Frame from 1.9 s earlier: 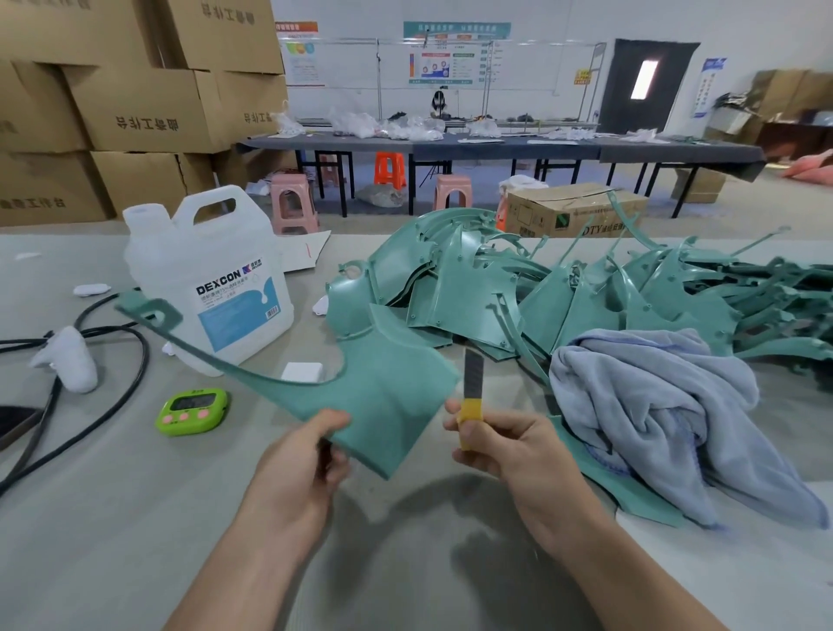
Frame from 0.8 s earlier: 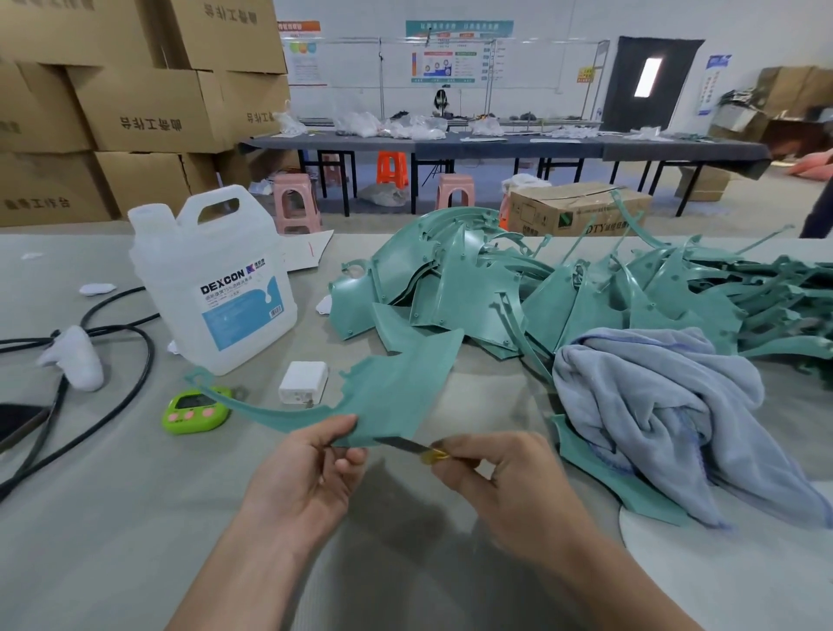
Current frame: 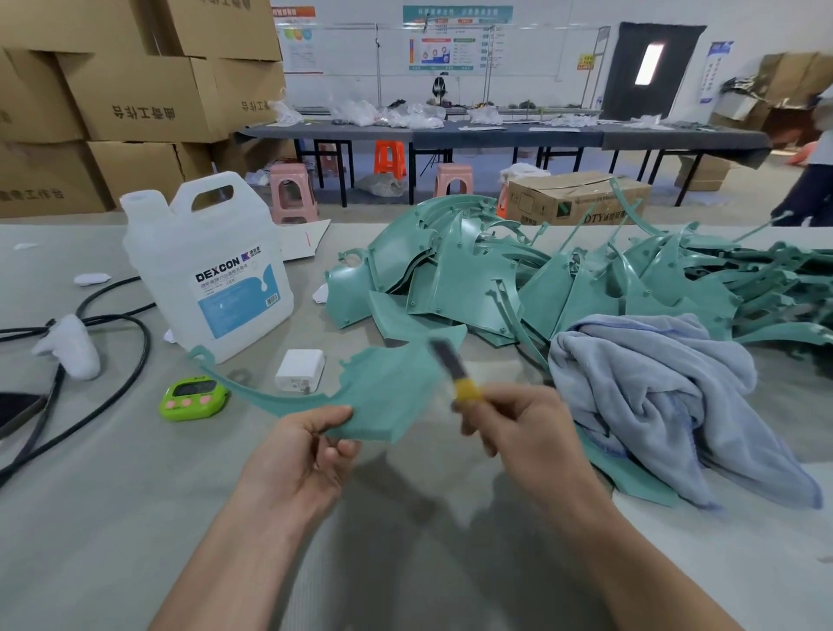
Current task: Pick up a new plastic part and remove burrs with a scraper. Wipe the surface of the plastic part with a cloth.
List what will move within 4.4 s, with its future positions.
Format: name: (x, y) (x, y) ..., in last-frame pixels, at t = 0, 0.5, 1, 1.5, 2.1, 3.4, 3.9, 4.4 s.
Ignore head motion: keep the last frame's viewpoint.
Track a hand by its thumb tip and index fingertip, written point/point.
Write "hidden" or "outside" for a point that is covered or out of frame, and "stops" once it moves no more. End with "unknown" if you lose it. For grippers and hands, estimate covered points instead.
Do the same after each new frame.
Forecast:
green plastic part with long arm: (388, 388) (386, 384) (458, 410) (447, 433) (390, 391) (381, 396) (392, 349) (395, 530)
yellow-handled scraper: (462, 383) (506, 357) (518, 367) (506, 365) (449, 407) (503, 425) hidden hidden
grey-blue cloth: (666, 394) (666, 394) (666, 394) (666, 394) (666, 394) (653, 380) (421, 422) (485, 423)
left hand: (355, 419)/(358, 404) (359, 417)/(359, 404) (212, 370)/(253, 354) (419, 447)/(412, 464) (368, 403)/(374, 414) (347, 406)/(355, 400) (359, 403)/(368, 408) (367, 395)/(373, 408)
right hand: (460, 402)/(454, 415) (488, 385)/(482, 394) (510, 394)/(507, 399) (495, 393)/(493, 403) (454, 411)/(446, 400) (592, 348)/(644, 320) (432, 408)/(446, 361) (398, 385)/(391, 340)

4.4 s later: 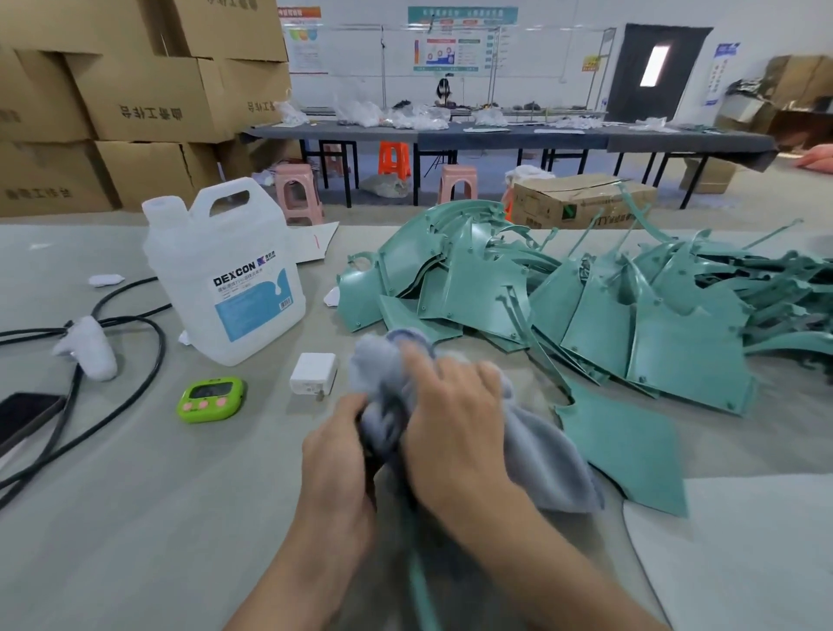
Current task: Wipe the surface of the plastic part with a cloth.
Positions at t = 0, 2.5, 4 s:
green plastic part with long arm: (411, 533) (331, 387) (400, 330)
grey-blue cloth: (501, 429) (421, 403) (566, 457)
left hand: (384, 400)/(389, 412) (303, 357)/(359, 355) (402, 397)/(411, 368)
right hand: (414, 390)/(407, 345) (443, 383)/(428, 380) (414, 488)/(427, 522)

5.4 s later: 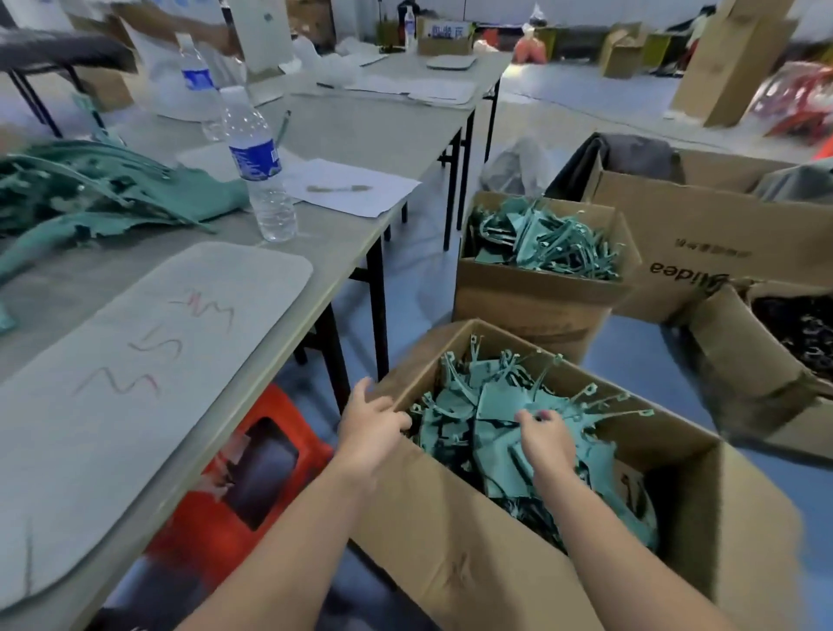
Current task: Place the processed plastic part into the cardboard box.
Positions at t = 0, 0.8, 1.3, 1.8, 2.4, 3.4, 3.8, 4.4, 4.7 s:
left hand: (408, 422)/(374, 378) outside unknown
right hand: (522, 408)/(537, 411) outside outside unknown

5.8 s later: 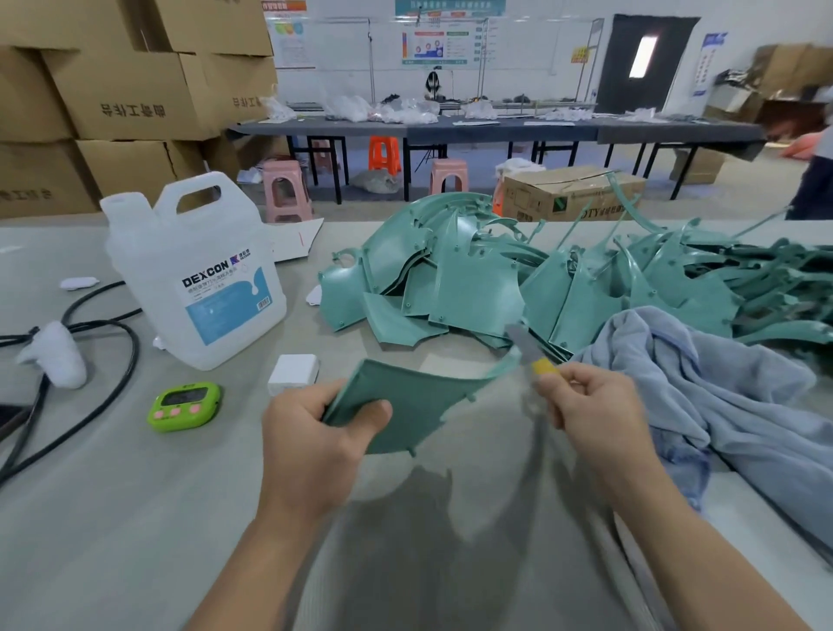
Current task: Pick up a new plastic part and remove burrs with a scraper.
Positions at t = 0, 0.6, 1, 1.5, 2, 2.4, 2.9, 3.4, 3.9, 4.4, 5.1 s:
green plastic part with long arm: (397, 406) (373, 411) (360, 403) (411, 402) (437, 401) (448, 402) (442, 400) (433, 412) (408, 408) (390, 388) (383, 381)
yellow-handled scraper: (539, 363) (544, 361) (588, 359) (610, 344) (511, 370) (642, 326) (609, 330) (500, 392) (488, 414) (480, 416) (464, 411)
left hand: (384, 406)/(384, 403) (353, 406)/(361, 391) (343, 399)/(352, 383) (388, 404)/(417, 412) (424, 417)/(448, 436) (431, 426)/(456, 438) (425, 427)/(443, 440) (405, 401)/(430, 399) (384, 395)/(404, 387) (364, 382)/(379, 371) (350, 379)/(363, 364)
right hand: (537, 375)/(543, 399) (545, 378)/(565, 405) (587, 367)/(604, 404) (598, 361)/(589, 389) (508, 384)/(503, 369) (627, 343)/(614, 379) (592, 347)/(588, 380) (492, 405)/(497, 426) (486, 434)/(467, 441) (476, 435)/(462, 446) (456, 427)/(444, 443)

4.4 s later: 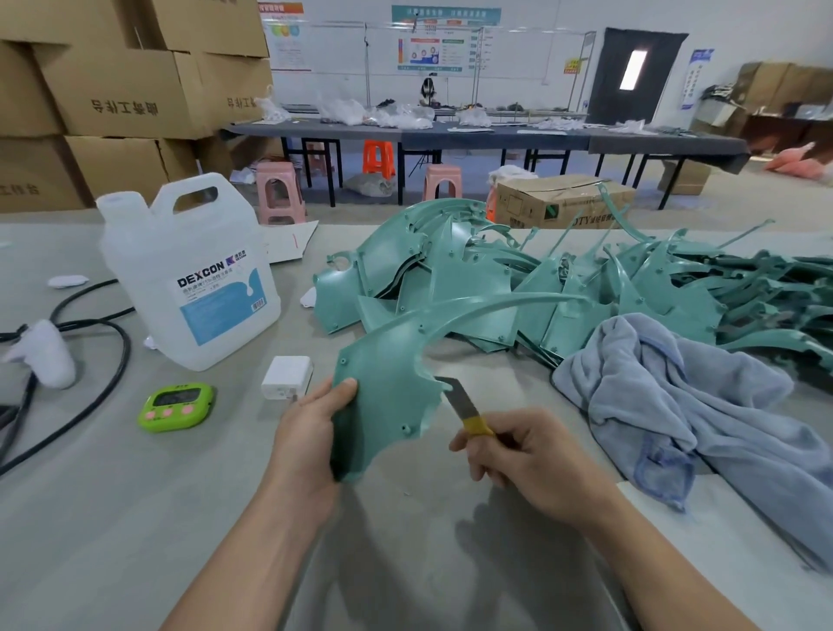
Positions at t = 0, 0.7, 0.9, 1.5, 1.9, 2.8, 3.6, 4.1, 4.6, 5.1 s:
green plastic part with long arm: (384, 390) (377, 384) (374, 376) (360, 389) (437, 401) (417, 397) (405, 391) (405, 392) (415, 391) (465, 397)
yellow-handled scraper: (472, 419) (459, 414) (454, 416) (474, 404) (513, 371) (508, 403) (497, 384) (490, 397) (516, 376) (557, 373)
left hand: (359, 384)/(373, 374) (345, 381)/(357, 367) (347, 381)/(360, 367) (328, 384)/(339, 374) (408, 411)/(383, 367) (406, 399)/(405, 364) (366, 380)/(365, 352) (369, 380)/(370, 353) (359, 373)/(369, 345) (410, 399)/(384, 466)
right hand: (468, 438)/(454, 449) (449, 430)/(437, 446) (447, 434)/(433, 449) (456, 425)/(442, 437) (497, 392)/(474, 401) (510, 416)/(521, 449) (492, 397)/(486, 442) (484, 410)/(475, 452) (503, 387)/(479, 397) (541, 378)/(515, 376)

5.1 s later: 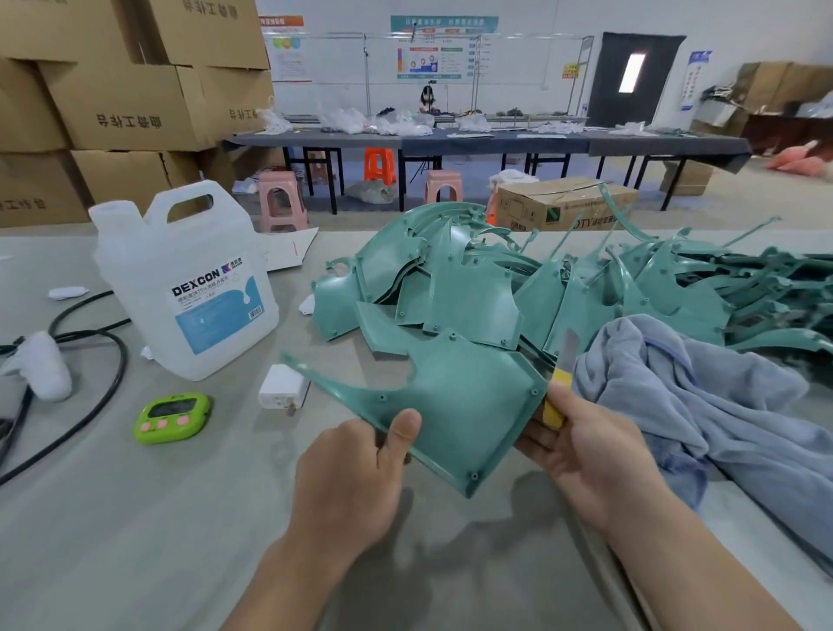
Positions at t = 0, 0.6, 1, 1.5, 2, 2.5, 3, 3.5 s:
green plastic part with long arm: (466, 403) (494, 483) (455, 451) (440, 428) (462, 462) (413, 407) (498, 397) (492, 389)
yellow-handled scraper: (561, 377) (545, 358) (517, 391) (532, 443) (540, 397) (510, 402) hidden hidden
left hand: (408, 406)/(383, 476) (478, 441)/(480, 418) (408, 408)/(431, 407) (384, 397)/(409, 397) (420, 416)/(440, 414) (400, 393)/(395, 389) (458, 448)/(449, 393) (415, 414)/(412, 371)
right hand: (544, 382)/(517, 381) (528, 373)/(501, 392) (517, 396)/(507, 413) (524, 447)/(498, 445) (541, 410)/(528, 423) (487, 401)/(479, 440) (515, 406)/(513, 395) (512, 397)/(526, 411)

